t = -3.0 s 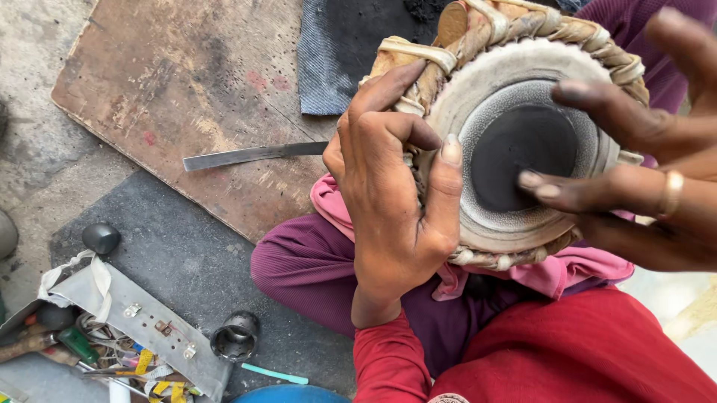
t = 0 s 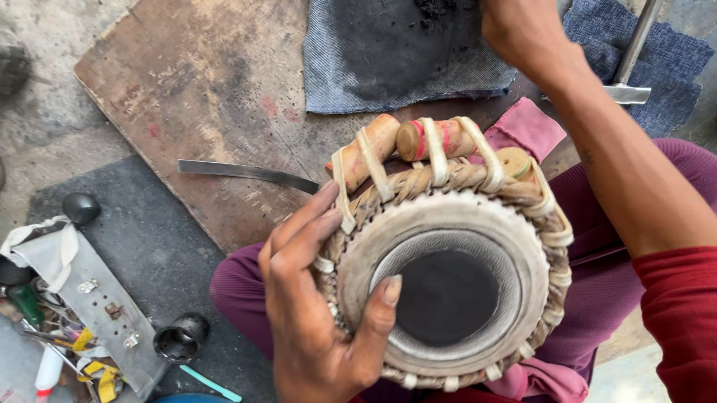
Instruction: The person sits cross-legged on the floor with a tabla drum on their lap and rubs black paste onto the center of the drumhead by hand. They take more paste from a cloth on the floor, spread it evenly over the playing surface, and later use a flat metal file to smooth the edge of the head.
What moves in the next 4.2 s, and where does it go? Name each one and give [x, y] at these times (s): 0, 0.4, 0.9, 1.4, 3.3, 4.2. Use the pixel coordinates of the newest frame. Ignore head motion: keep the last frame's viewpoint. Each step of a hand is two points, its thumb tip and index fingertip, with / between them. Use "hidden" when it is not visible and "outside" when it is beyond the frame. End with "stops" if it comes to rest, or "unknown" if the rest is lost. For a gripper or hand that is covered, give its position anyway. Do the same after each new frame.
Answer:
left hand: [395, 280]/[328, 217] [398, 279]/[332, 219] [400, 283]/[333, 219] [394, 270]/[333, 207] [391, 260]/[334, 193] [367, 253]/[337, 193]
right hand: [492, 6]/[491, 9] [468, 8]/[467, 10] [456, 16]/[446, 7] [453, 27]/[449, 13] unknown

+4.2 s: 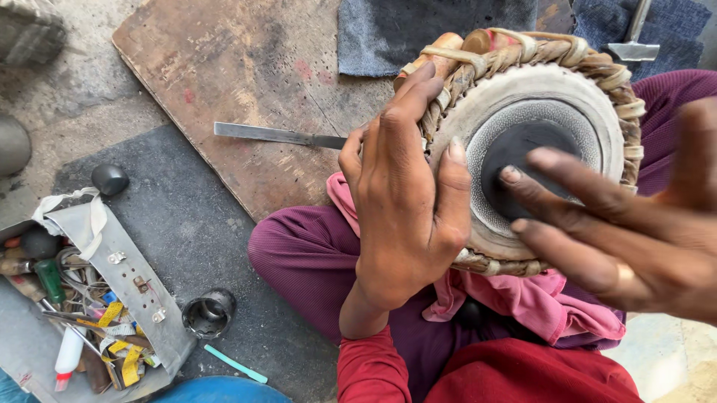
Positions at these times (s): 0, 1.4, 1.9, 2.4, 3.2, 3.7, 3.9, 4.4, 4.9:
tabla drum: [529, 162] [538, 175] [529, 158] [531, 155] [537, 163] [531, 158] [530, 157] [532, 157] [529, 150]
left hand: [449, 151]/[426, 86] [453, 171]/[429, 105] [453, 156]/[427, 99] [458, 147]/[427, 86] [474, 123]/[468, 50] [472, 121]/[463, 79] [472, 112]/[454, 85] [470, 122]/[454, 87] [471, 123]/[453, 93]
right hand: [552, 223]/[540, 212] outside unknown

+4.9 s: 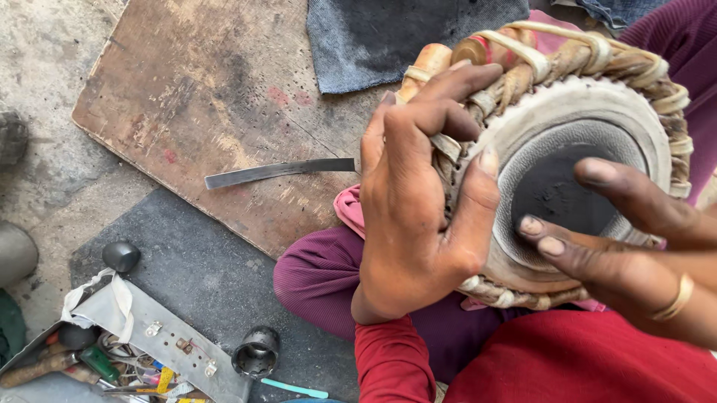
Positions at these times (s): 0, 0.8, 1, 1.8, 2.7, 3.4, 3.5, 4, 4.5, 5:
tabla drum: [562, 184] [566, 183] [568, 181] [566, 184] [576, 165] [571, 159] [574, 158] [579, 163] [574, 155] [573, 161]
left hand: [485, 157]/[459, 132] [473, 166]/[459, 144] [456, 166]/[456, 145] [456, 172]/[459, 144] [474, 156]/[456, 74] [449, 151]/[462, 70] [449, 156]/[461, 72] [462, 162]/[470, 68] [456, 161]/[461, 69] [450, 161]/[460, 67]
right hand: [543, 243]/[527, 223] [564, 257]/[544, 236] [597, 221]/[577, 192] [588, 197]/[595, 169] [570, 206]/[598, 153] [605, 233]/[596, 213] [571, 244]/[565, 217] [591, 200]/[600, 155] [578, 229]/[549, 192] [595, 231]/[586, 206]

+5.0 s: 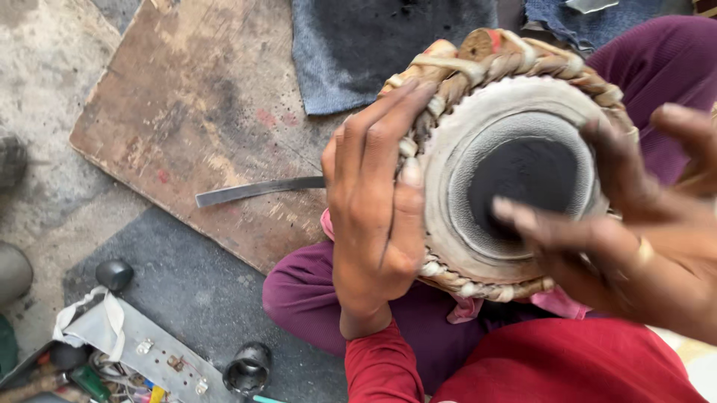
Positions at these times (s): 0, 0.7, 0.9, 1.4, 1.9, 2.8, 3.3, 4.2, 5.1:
left hand: [411, 180]/[416, 96] [409, 184]/[412, 93] [408, 180]/[414, 93] [411, 171]/[419, 96] [414, 177]/[416, 97] [391, 205]/[376, 131] [404, 179]/[388, 105] [406, 174]/[394, 97] [245, 155]/[209, 134]
right hand: [563, 242]/[549, 219] [565, 232]/[543, 198] [540, 230]/[522, 192] [549, 252]/[541, 226] [557, 245]/[563, 229] [602, 177]/[622, 136] [533, 221]/[528, 177] [545, 257]/[527, 237] [600, 283]/[591, 212]

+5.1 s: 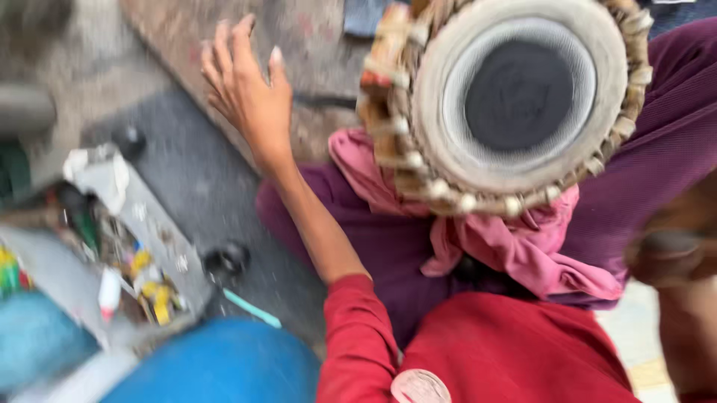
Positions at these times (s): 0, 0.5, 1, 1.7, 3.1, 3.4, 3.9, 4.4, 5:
flat curved metal file: [314, 101] [297, 96] [299, 118] [627, 251] [506, 254] [467, 249] [588, 249] [605, 31] [569, 110]
left hand: [274, 53]/[246, 18] [310, 103]/[294, 81] [290, 129]/[287, 136] [605, 305]/[589, 289] [469, 278]/[460, 282] [430, 275]/[432, 277] [531, 276]/[526, 278] [413, 174]/[411, 137] [392, 229]/[427, 181]
right hand: [560, 227]/[572, 150] [543, 232]/[603, 141] [525, 198]/[542, 131] [691, 230]/[646, 188] outside outside [635, 238]/[632, 253] [677, 63]/[680, 33] [606, 135]/[664, 159]

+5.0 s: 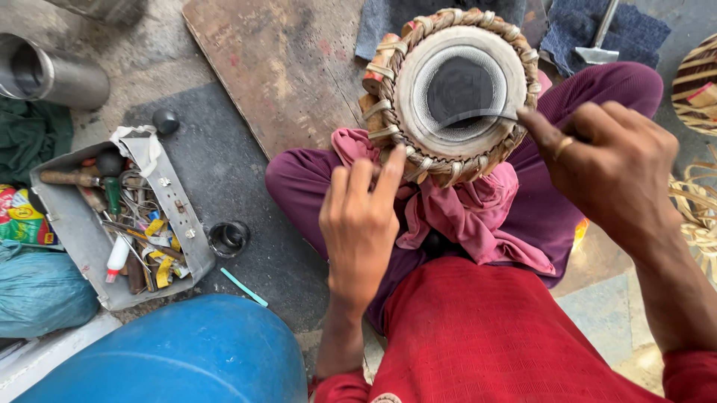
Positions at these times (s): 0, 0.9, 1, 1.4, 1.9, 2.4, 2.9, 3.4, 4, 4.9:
flat curved metal file: [506, 116] [477, 45] [471, 38] [502, 115] [497, 96] [494, 62] [497, 140] [485, 77] [544, 102] [583, 121]
left hand: [374, 187]/[401, 147] [379, 149]/[390, 95] [379, 145]/[387, 90] [394, 199]/[411, 157] [391, 190]/[409, 143] [379, 162]/[402, 111] [372, 187]/[406, 149] [372, 153]/[397, 108] [465, 197]/[466, 174] [520, 219]/[521, 194]
right hand: [528, 133]/[567, 153] [515, 56]/[508, 51] [516, 44]/[495, 41] [516, 121]/[512, 116] [532, 102]/[504, 97] [539, 77]/[536, 74] [551, 148]/[514, 141] [537, 87]/[507, 83] [557, 158]/[551, 127] [602, 125]/[587, 103]

